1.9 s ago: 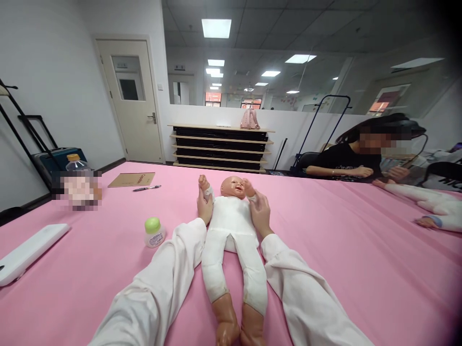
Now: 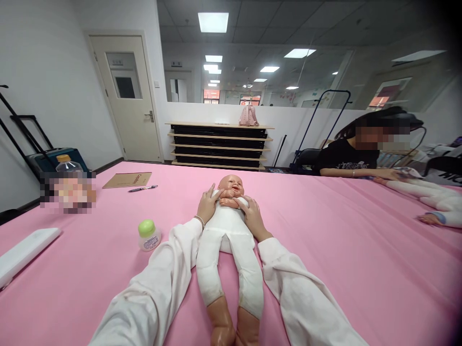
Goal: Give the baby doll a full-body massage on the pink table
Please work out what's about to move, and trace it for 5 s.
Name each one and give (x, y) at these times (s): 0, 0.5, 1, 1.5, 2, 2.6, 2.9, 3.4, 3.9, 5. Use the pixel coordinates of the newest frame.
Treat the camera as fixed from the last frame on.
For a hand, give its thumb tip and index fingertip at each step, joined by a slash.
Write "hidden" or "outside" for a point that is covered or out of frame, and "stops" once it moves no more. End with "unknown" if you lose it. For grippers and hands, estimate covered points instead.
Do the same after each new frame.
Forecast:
left hand: (216, 199)/(222, 190) (198, 194)/(187, 190) (213, 196)/(207, 183) (214, 201)/(221, 190) (201, 194)/(190, 189) (213, 201)/(221, 190) (212, 199)/(214, 187) (190, 194)/(179, 192) (180, 197)/(171, 194) (183, 198)/(177, 194)
right hand: (240, 208)/(234, 199) (271, 205)/(282, 206) (253, 210)/(245, 197) (250, 209)/(241, 198) (265, 205)/(276, 199) (250, 210)/(239, 197) (252, 209)/(247, 195) (276, 206)/(284, 203) (286, 211)/(297, 210) unknown

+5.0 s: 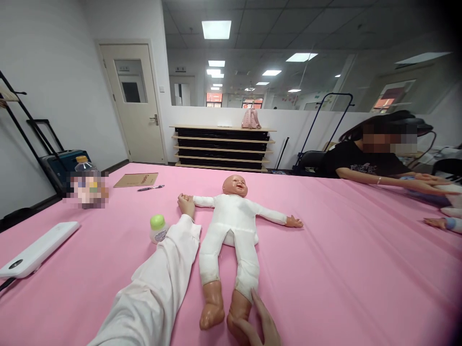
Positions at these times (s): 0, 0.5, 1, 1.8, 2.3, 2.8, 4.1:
left hand: (189, 197)/(183, 193) (186, 196)/(182, 193) (193, 187)/(187, 180) (219, 191)/(221, 183) (182, 196)/(184, 197) (214, 184)/(210, 175) (193, 189)/(185, 188)

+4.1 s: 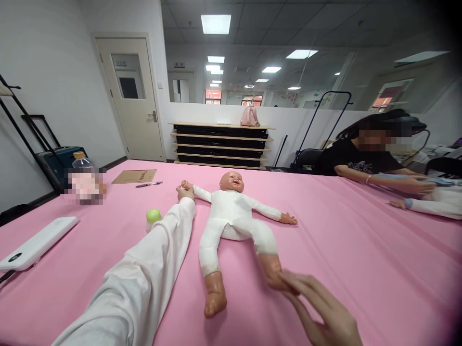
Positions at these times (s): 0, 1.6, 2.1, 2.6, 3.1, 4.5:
left hand: (191, 185)/(184, 184) (197, 183)/(190, 178) (225, 197)/(229, 191) (195, 187)/(185, 180) (198, 200)/(191, 191) (191, 248)/(209, 238)
right hand: (289, 293)/(280, 277) (286, 288)/(277, 275) (216, 232)/(209, 230) (267, 289)/(260, 277) unknown

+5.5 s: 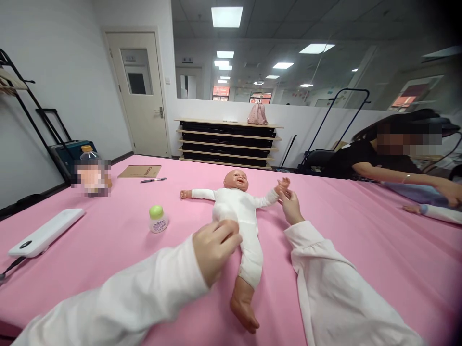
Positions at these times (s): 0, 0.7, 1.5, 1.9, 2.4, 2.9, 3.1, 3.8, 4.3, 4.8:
left hand: (226, 244)/(237, 242) (203, 250)/(222, 246) (244, 230)/(252, 228) (201, 286)/(218, 281) (210, 299)/(216, 273) (201, 254)/(213, 246) (240, 246)/(243, 242) (235, 248)/(245, 247) (206, 286)/(218, 284) (266, 248)/(264, 246)
right hand: (278, 192)/(279, 189) (278, 186)/(281, 184) (242, 195)/(242, 190) (289, 211)/(290, 206) (289, 212)/(291, 205) (275, 189)/(281, 183) (251, 189)/(251, 178) (261, 196)/(263, 188) (289, 200)/(294, 198) (237, 195)/(231, 191)

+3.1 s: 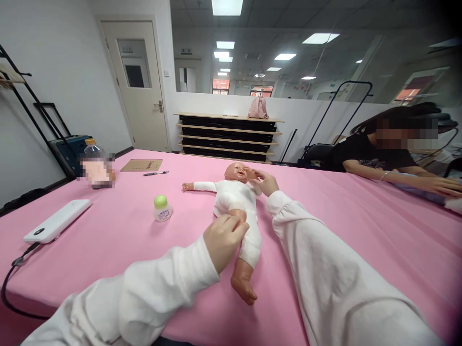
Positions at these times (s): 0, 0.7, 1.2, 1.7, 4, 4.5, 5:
left hand: (240, 229)/(244, 227) (236, 232)/(246, 232) (210, 265)/(220, 263) (265, 232)/(263, 231) unknown
right hand: (251, 181)/(251, 170) (261, 187)/(263, 179) (287, 190)/(292, 189) (237, 186)/(232, 182) (294, 197)/(283, 200) (292, 194)/(283, 200) (294, 200)/(295, 203)

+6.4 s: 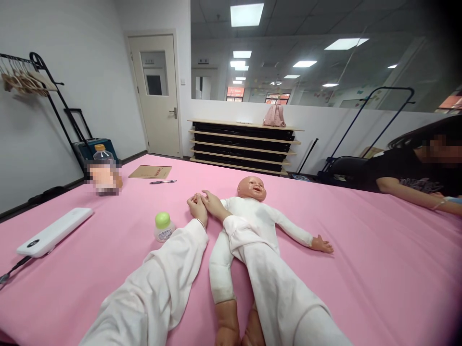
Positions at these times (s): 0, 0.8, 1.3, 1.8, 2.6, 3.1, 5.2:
left hand: (197, 193)/(195, 195) (200, 194)/(203, 191) (203, 195)/(205, 192) (203, 195)/(205, 193) (203, 195)/(205, 192) (203, 195)/(205, 193) (195, 197)/(197, 195)

